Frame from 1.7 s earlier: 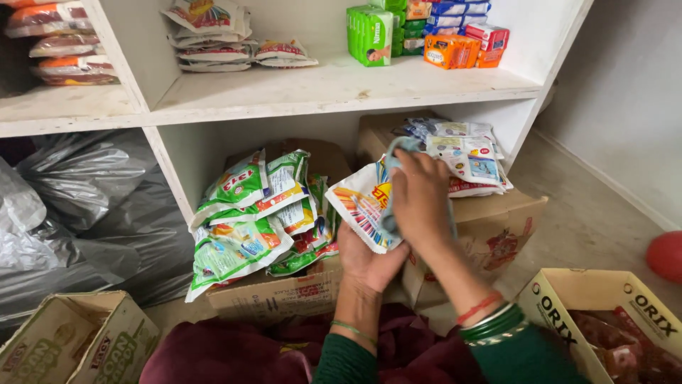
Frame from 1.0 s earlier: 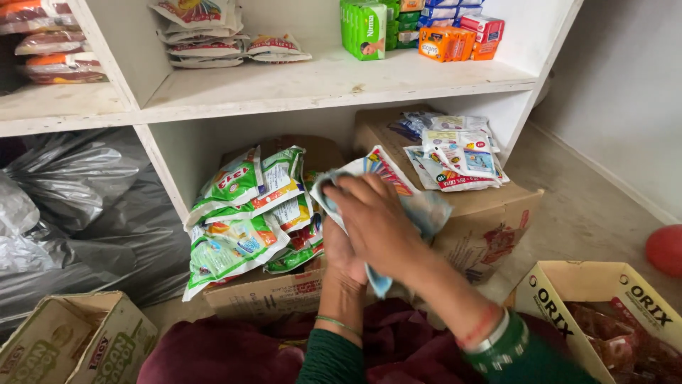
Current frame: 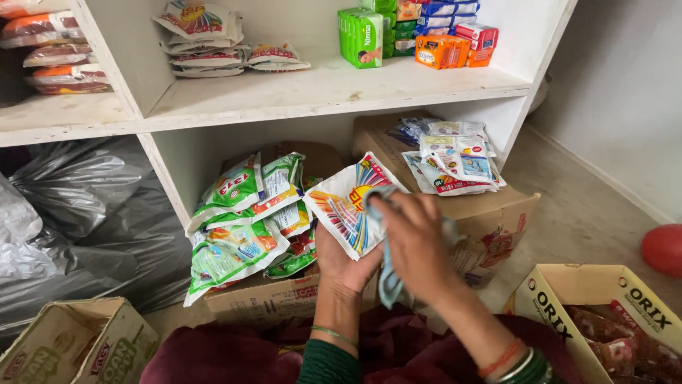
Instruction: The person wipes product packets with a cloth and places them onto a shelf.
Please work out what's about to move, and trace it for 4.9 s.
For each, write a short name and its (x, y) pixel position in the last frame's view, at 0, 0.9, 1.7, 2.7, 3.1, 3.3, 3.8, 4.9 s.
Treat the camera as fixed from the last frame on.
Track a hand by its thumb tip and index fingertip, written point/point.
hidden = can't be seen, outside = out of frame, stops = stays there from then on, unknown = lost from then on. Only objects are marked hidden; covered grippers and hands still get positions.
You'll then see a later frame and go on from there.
blue wiping cloth: (390, 251) (477, 201) (368, 50) (347, 64) (346, 66) (347, 66) (349, 65) (484, 147)
white sunburst detergent packet: (355, 205) (414, 143) outside (285, 52) (287, 58) (283, 52) (292, 43) (275, 45)
left hand: (333, 196)/(361, 183) (307, 123)/(418, 97) outside (276, 45)/(261, 32) (300, 46)/(297, 47) (303, 32)/(286, 39) (293, 11)/(288, 21) (452, 133)/(456, 114)
right hand: (389, 225)/(374, 200) (463, 124)/(451, 123) outside (332, 19)/(328, 34) (332, 20)/(328, 34) (333, 20)/(329, 33) (336, 21)/(332, 33) (482, 116)/(491, 108)

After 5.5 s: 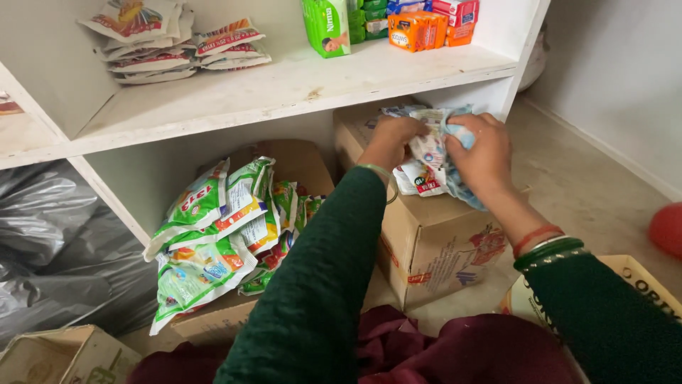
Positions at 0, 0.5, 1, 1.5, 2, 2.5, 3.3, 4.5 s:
blue wiping cloth: (460, 155) (427, 149) (326, 204) (340, 208) (298, 287) (261, 267) (294, 216) (375, 285)
white sunburst detergent packet: (428, 144) (390, 176) (330, 242) (323, 238) (299, 245) (309, 245) (294, 249) (297, 242)
left hand: (429, 126)/(420, 127) (363, 152)/(395, 142) (319, 216)/(339, 202) (318, 219)/(348, 207) (285, 231)/(323, 219) (283, 226)/(315, 217) (280, 225)/(312, 204) (249, 223)/(293, 202)
right hand: (448, 139)/(453, 123) (407, 149)/(418, 129) (326, 213)/(321, 188) (333, 201)/(340, 180) (284, 274)/(267, 244) (268, 296)/(256, 259) (294, 214)/(283, 184) (327, 230)/(327, 233)

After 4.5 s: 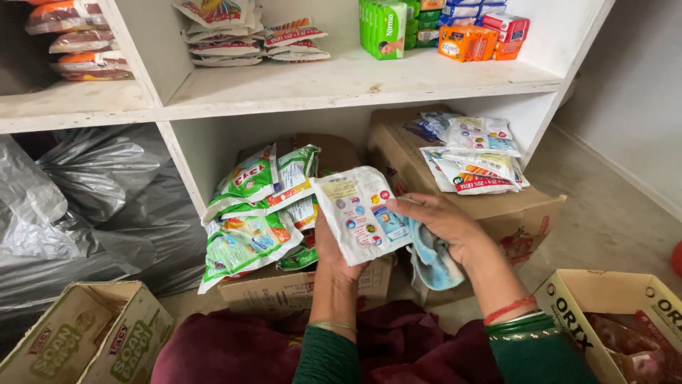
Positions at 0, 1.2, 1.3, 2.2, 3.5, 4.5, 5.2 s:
blue wiping cloth: (430, 256) (348, 174) (344, 197) (345, 172) (369, 205) (366, 220) (399, 238)
white sunburst detergent packet: (362, 213) (350, 209) (361, 197) (376, 227) (364, 224) (350, 225) (352, 220)
left hand: (322, 193)/(361, 178) (341, 194)/(371, 185) (326, 210)/(359, 193) (366, 211)/(402, 205) (359, 215)/(375, 198) (333, 209)/(364, 193) (321, 205)/(357, 187)
right hand: (393, 203)/(386, 209) (347, 194)/(337, 174) (337, 218)/(326, 198) (344, 186)/(333, 164) (376, 223)/(361, 198) (361, 198)/(345, 177) (398, 224)/(389, 197)

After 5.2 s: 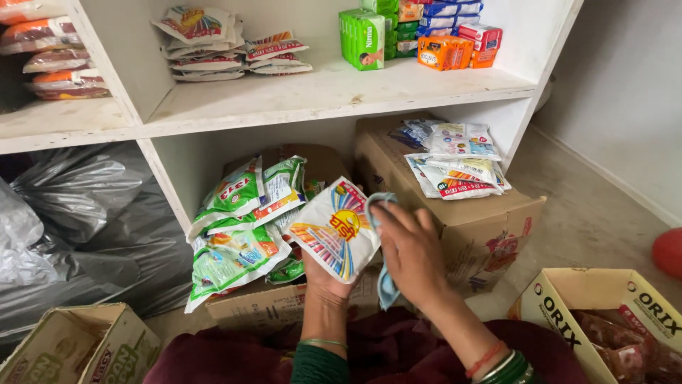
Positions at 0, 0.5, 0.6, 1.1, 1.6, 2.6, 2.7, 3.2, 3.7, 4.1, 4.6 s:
blue wiping cloth: (384, 245) (379, 254) (377, 222) (356, 203) (358, 264) (421, 254) (416, 257) (428, 122) (356, 66) (351, 76) (347, 76)
white sunburst detergent packet: (338, 229) (343, 232) (349, 235) (348, 235) (339, 226) (344, 202) (345, 179) (358, 56) outside outside (279, 37)
left hand: (306, 215)/(341, 196) (316, 222)/(352, 207) (325, 218)/(359, 203) (324, 217)/(356, 201) (308, 222)/(332, 214) (303, 177)/(345, 149) (301, 161)/(341, 126) (328, 44)/(348, 50) outside outside (295, 23)/(277, 17)
right hand: (382, 232)/(373, 206) (366, 227)/(353, 200) (371, 201)/(361, 176) (348, 187)/(336, 168) (335, 248)/(318, 225) (412, 186)/(399, 189) (414, 182)/(393, 187) (416, 16)/(401, 37) (348, 6)/(346, 26) (341, 23)/(336, 41) (336, 25)/(333, 41)

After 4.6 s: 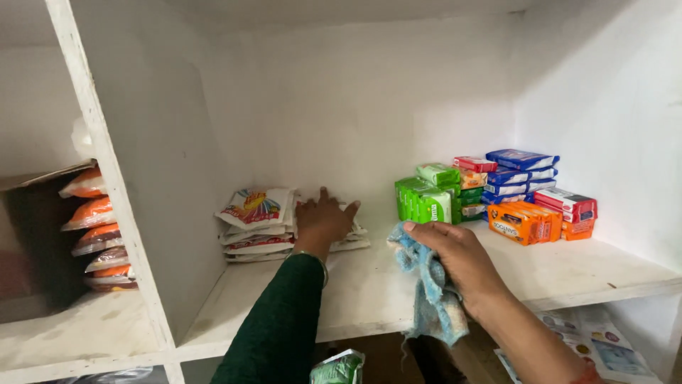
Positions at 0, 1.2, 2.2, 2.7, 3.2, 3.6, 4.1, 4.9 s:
blue wiping cloth: (428, 283) (636, 362) outside outside outside outside outside outside
white sunburst detergent packet: (597, 343) (597, 343) (575, 337) outside outside outside outside outside
left hand: (357, 203)/(336, 194) (551, 380)/(569, 371) (547, 336)/(539, 329) outside outside outside outside outside
right hand: (411, 228)/(406, 239) (604, 343)/(611, 327) (603, 381)/(588, 360) outside outside outside outside outside

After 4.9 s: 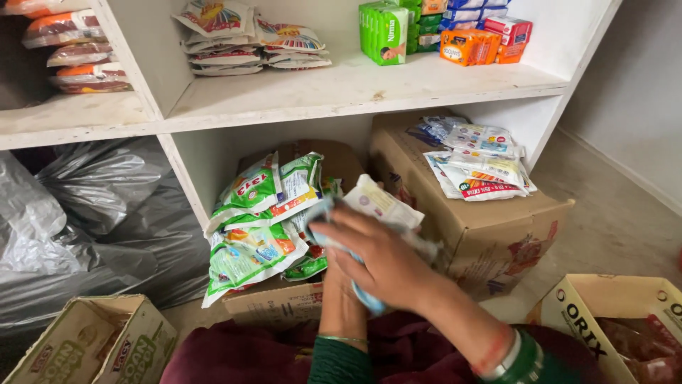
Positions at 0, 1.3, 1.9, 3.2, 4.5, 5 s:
blue wiping cloth: (346, 251) (375, 248) (353, 238) (419, 200) (383, 228) (379, 201)
white sunburst detergent packet: (375, 217) (359, 220) (371, 211) (383, 179) (354, 223) (358, 226)
left hand: (337, 204)/(369, 188) (324, 203)/(360, 184) (333, 202)/(372, 182) (342, 208)/(369, 192) (325, 208)/(355, 188) (342, 213)/(375, 196)
right hand: (334, 255)/(313, 226) (371, 257)/(356, 227) (346, 259)/(329, 232) (398, 204)/(396, 169) (381, 233)/(366, 198) (369, 192)/(371, 163)

